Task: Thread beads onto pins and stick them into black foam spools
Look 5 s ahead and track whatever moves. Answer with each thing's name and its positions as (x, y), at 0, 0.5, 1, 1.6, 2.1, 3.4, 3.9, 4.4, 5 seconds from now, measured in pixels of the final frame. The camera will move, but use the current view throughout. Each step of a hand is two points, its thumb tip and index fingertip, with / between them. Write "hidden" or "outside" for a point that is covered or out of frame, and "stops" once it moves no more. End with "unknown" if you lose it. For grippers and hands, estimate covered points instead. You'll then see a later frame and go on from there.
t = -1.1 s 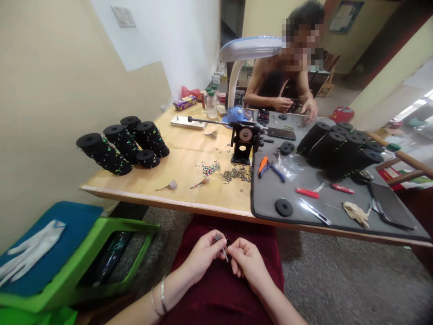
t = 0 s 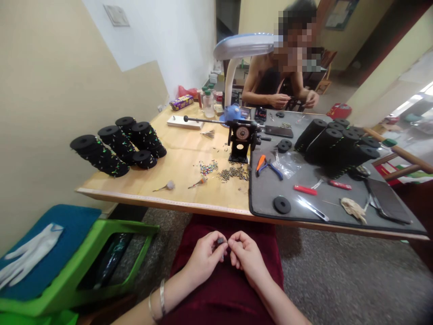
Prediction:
gray-tabbed pin with dark beads: (221, 242) (223, 242) (220, 241) (215, 228) (214, 238) (211, 237) (215, 209) (219, 192) (217, 191)
tabbed pin with orange beads: (199, 181) (199, 181) (199, 181) (199, 181) (199, 181) (199, 181) (199, 181) (205, 198) (213, 223)
left hand: (228, 243)/(226, 247) (228, 247)/(226, 250) (230, 243)/(230, 245) (221, 226)/(221, 226) (227, 242)/(226, 239) (226, 236)/(225, 243) (224, 212)/(224, 203) (212, 187)/(213, 177) (217, 226)/(216, 223)
right hand: (228, 237)/(231, 245) (232, 234)/(236, 243) (233, 235)/(236, 242) (232, 250)/(235, 253) (232, 242)/(236, 250) (231, 246)/(229, 234) (232, 231)/(235, 239) (238, 229)/(239, 237) (237, 229)/(236, 237)

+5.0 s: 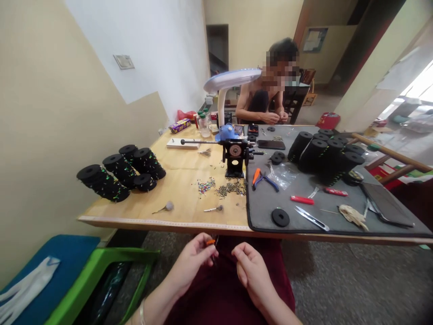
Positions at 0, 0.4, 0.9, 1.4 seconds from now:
tabbed pin with orange beads: (211, 242) (221, 258) (221, 259) (215, 258)
left hand: (215, 246)/(214, 242) (229, 262)/(226, 262) (229, 263)/(225, 264) (226, 260)/(221, 263)
right hand: (236, 246)/(235, 256) (228, 253)/(231, 263) (225, 254)/(229, 263) (229, 255)/(235, 266)

